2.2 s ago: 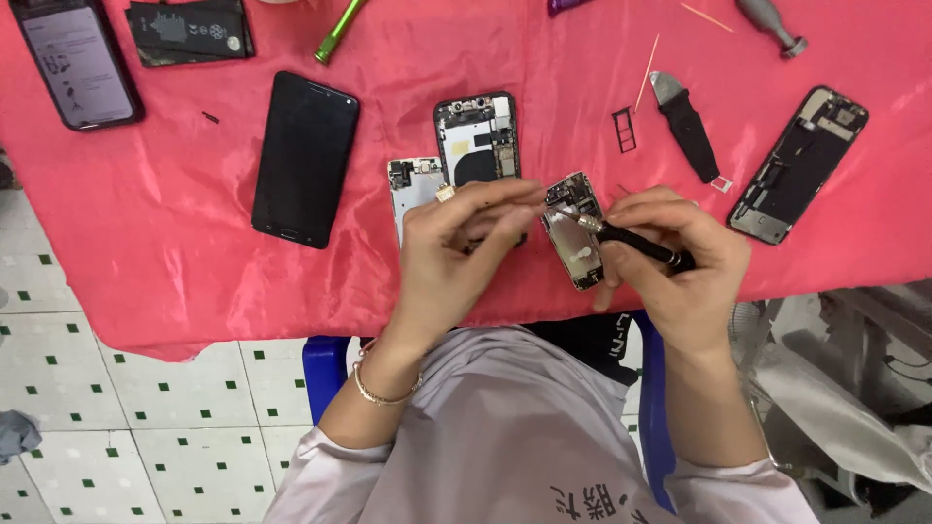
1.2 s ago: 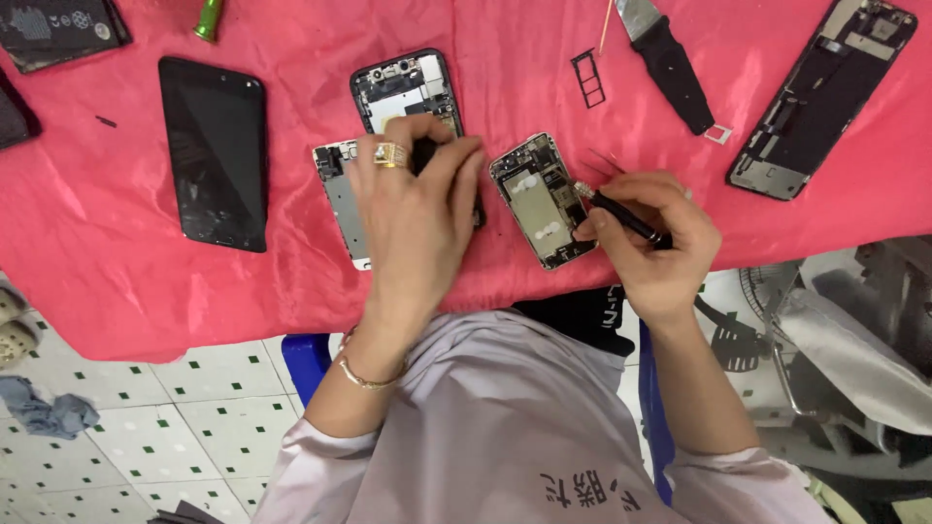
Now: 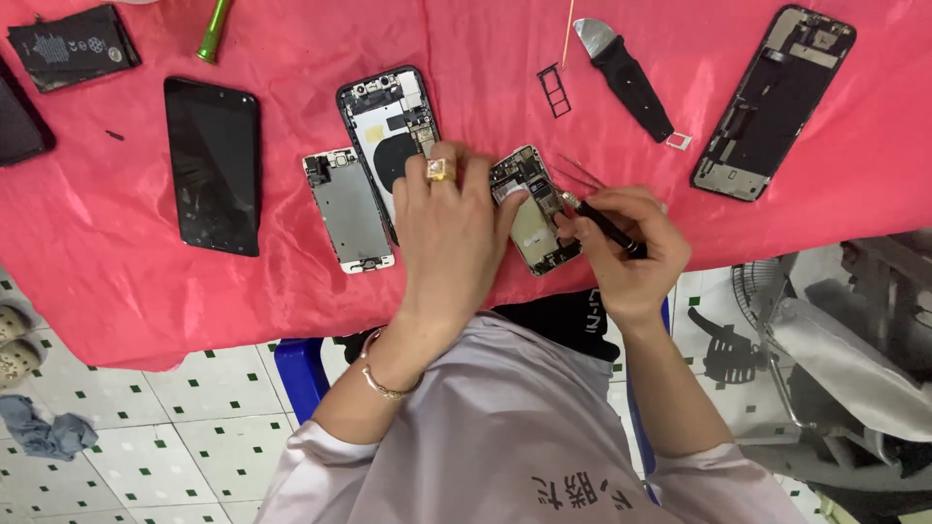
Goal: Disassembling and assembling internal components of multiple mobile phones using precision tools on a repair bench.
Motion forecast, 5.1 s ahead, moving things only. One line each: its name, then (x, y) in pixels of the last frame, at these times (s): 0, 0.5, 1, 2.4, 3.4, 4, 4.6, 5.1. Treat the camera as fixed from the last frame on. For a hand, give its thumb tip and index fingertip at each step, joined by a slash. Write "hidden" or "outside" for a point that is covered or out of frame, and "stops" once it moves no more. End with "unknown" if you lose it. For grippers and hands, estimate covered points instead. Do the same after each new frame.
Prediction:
small opened silver phone chassis: (534, 210) (540, 209) (483, 212) (402, 253) (408, 255) (419, 259) (424, 262) (428, 262)
black precision screwdriver: (600, 223) (607, 226) (577, 238) (469, 267) (465, 265) (482, 265) (497, 263) (499, 263)
left hand: (526, 193)/(487, 166) (540, 192)/(529, 153) (460, 194)/(469, 119) (407, 246)/(409, 183) (421, 242)/(421, 186) (447, 256)/(429, 180) (445, 252)/(427, 188) (446, 252)/(431, 189)
right hand: (578, 217)/(592, 204) (590, 219)/(604, 206) (555, 226)/(570, 216) (459, 248)/(459, 245) (450, 255)/(454, 239) (472, 256)/(469, 238) (476, 262)/(494, 247) (475, 269)/(491, 237)

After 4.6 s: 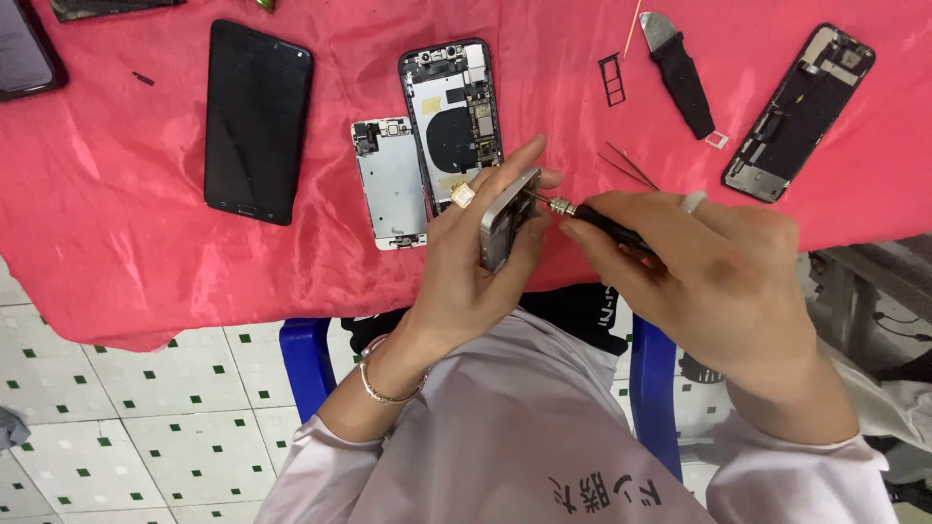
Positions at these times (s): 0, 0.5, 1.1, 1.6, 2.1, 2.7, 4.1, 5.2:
small opened silver phone chassis: (508, 226) (512, 227) (512, 227) (511, 225) (506, 240) (506, 248) (510, 246) (519, 251)
black precision screwdriver: (600, 224) (604, 225) (605, 225) (602, 222) (600, 229) (593, 236) (566, 231) (590, 254)
left hand: (538, 214)/(541, 144) (537, 215)/(543, 145) (536, 214)/(540, 147) (543, 213)/(542, 144) (541, 227)/(545, 155) (541, 225)/(555, 191) (540, 225)/(543, 154) (512, 256)/(553, 163)
right hand: (577, 223)/(599, 208) (574, 231)/(599, 197) (579, 227)/(605, 210) (578, 219)/(598, 200) (576, 223)/(592, 215) (569, 230)/(578, 213) (570, 237)/(577, 221) (574, 248)/(581, 226)

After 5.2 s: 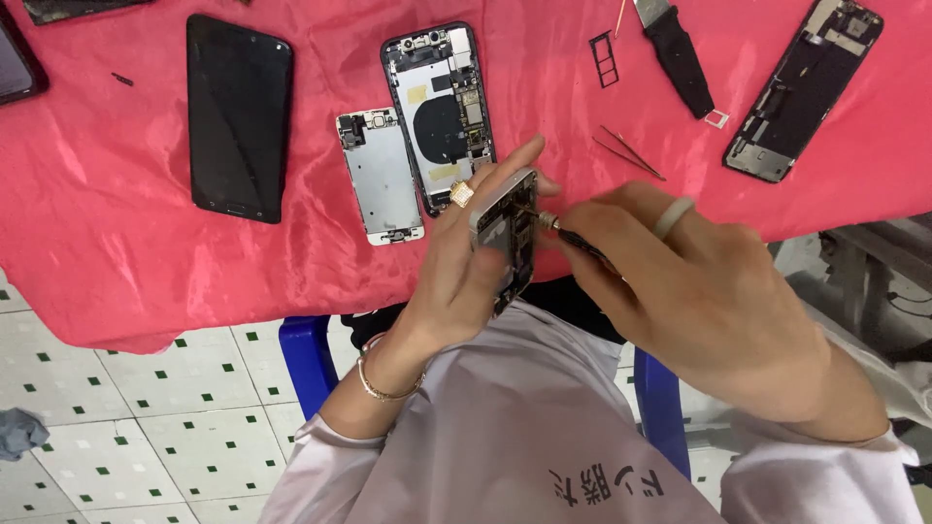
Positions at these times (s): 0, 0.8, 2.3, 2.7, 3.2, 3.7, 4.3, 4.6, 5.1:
small opened silver phone chassis: (504, 243) (509, 242) (527, 239) (526, 253) (525, 276) (515, 300) (485, 296) (495, 304) (491, 301)
black precision screwdriver: (580, 243) (567, 232) (567, 251) (607, 259) (573, 257) (632, 275) (578, 273) (563, 271) (547, 261)
left hand: (494, 249)/(539, 150) (467, 243)/(540, 146) (539, 291)/(536, 171) (484, 251)/(539, 171) (493, 238)/(546, 185) (471, 225)/(564, 205) (439, 219)/(530, 192) (446, 225)/(544, 204) (441, 226)/(535, 199)
right hand: (563, 238)/(570, 214) (559, 239)/(572, 206) (600, 270)/(566, 247) (577, 261)/(579, 235) (574, 289)/(587, 238) (615, 309)/(570, 243) (606, 296)/(592, 266) (596, 286)/(577, 262) (584, 283)/(556, 246)

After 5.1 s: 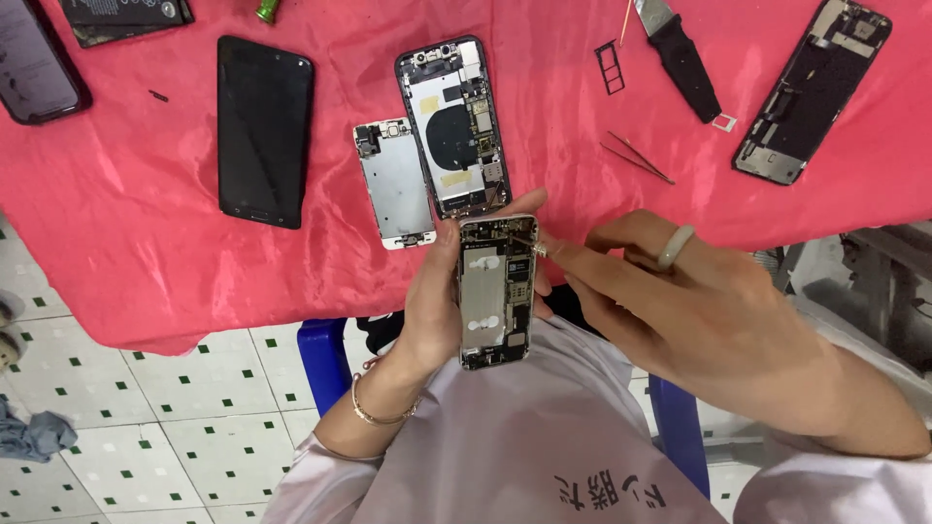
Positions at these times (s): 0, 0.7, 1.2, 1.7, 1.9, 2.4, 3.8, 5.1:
small opened silver phone chassis: (495, 293) (499, 287) (509, 280) (517, 253) (506, 239) (510, 238) (549, 212) (538, 211)
black precision screwdriver: (548, 250) (589, 257) (582, 253) (615, 233) (681, 87) (649, 45) (675, 85) (603, 275)
left hand: (446, 218)/(539, 196) (454, 223)/(536, 194) (481, 240)/(535, 189) (486, 229)/(520, 168) (478, 187)/(519, 143) (482, 174)/(531, 146) (545, 169)/(561, 135) (498, 250)/(497, 243)
right hand: (584, 273)/(556, 236) (585, 279)/(556, 234) (596, 278)/(557, 244) (585, 230)/(569, 211) (674, 91)/(658, 77) (625, 40)/(635, 31) (613, 97)/(615, 82) (569, 284)/(550, 256)

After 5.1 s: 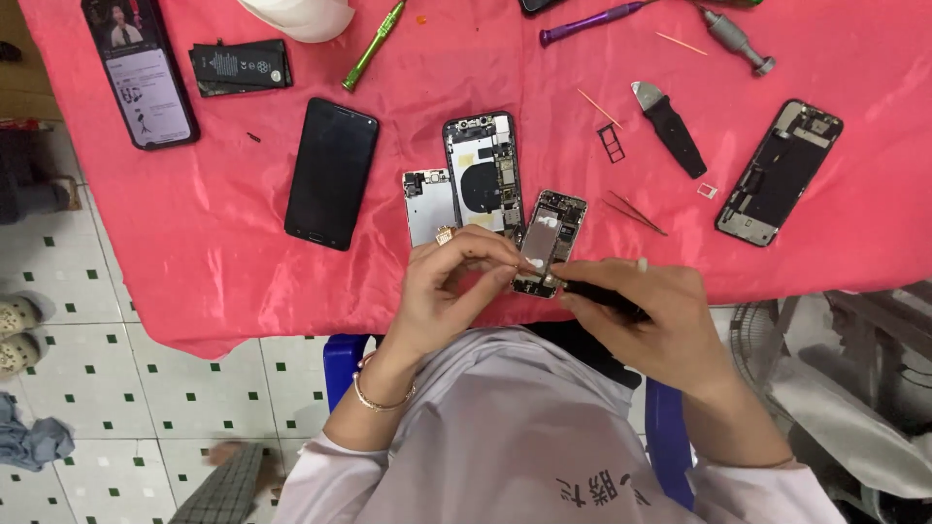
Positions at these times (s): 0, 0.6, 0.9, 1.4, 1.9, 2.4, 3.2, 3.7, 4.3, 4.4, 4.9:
small opened silver phone chassis: (549, 243) (553, 243) (546, 242) (549, 241) (558, 230) (558, 230) (560, 238) (556, 219) (547, 220) stops
black precision screwdriver: (597, 294) (608, 293) (601, 294) (608, 304) (624, 292) (624, 284) (643, 257) (644, 241) (629, 225) (627, 224) (620, 227)
left hand: (517, 269)/(517, 263) (523, 277)/(529, 273) (521, 289)/(528, 283) (530, 296)/(537, 288) (550, 274)/(555, 273) (558, 270)/(563, 266) (548, 208)/(536, 200) (545, 195)/(542, 157) (559, 203)/(548, 168) (559, 204)/(547, 167) (564, 208)/(548, 176)
right hand: (570, 301)/(557, 276) (581, 297)/(568, 283) (575, 293)/(555, 296) (588, 317)/(577, 289) (607, 297)/(596, 275) (604, 287)/(592, 274) (619, 253)/(614, 240) (628, 238)/(621, 222) (608, 226)/(607, 206) stops

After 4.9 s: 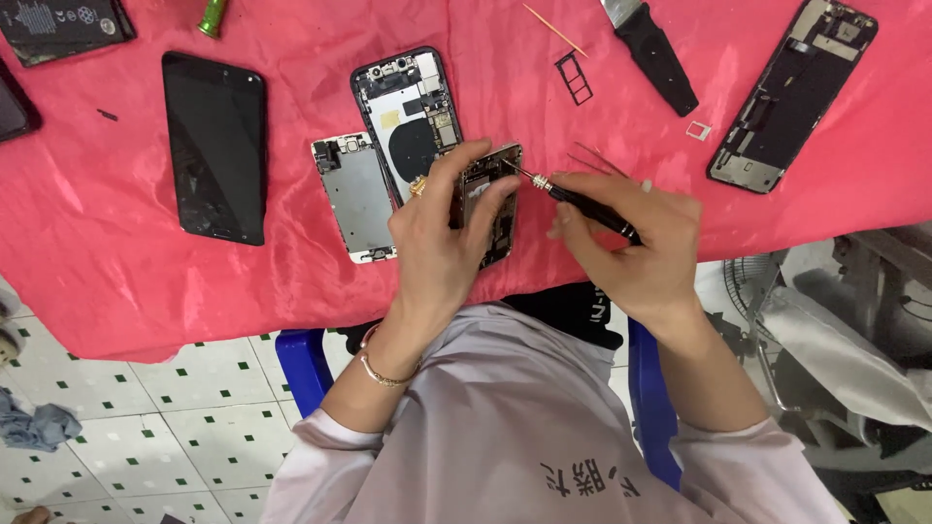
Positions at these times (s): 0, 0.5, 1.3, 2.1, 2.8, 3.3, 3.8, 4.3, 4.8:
black precision screwdriver: (584, 205) (579, 215) (578, 220) stops
left hand: (512, 183)/(485, 144) (512, 188)/(486, 153) (514, 189)/(490, 163) (517, 191)/(497, 168) (518, 189)/(501, 173) (513, 191)/(491, 168) (514, 189)/(496, 169) stops
right hand: (561, 204)/(558, 182) (557, 207)/(554, 192) (555, 210)/(551, 195) stops

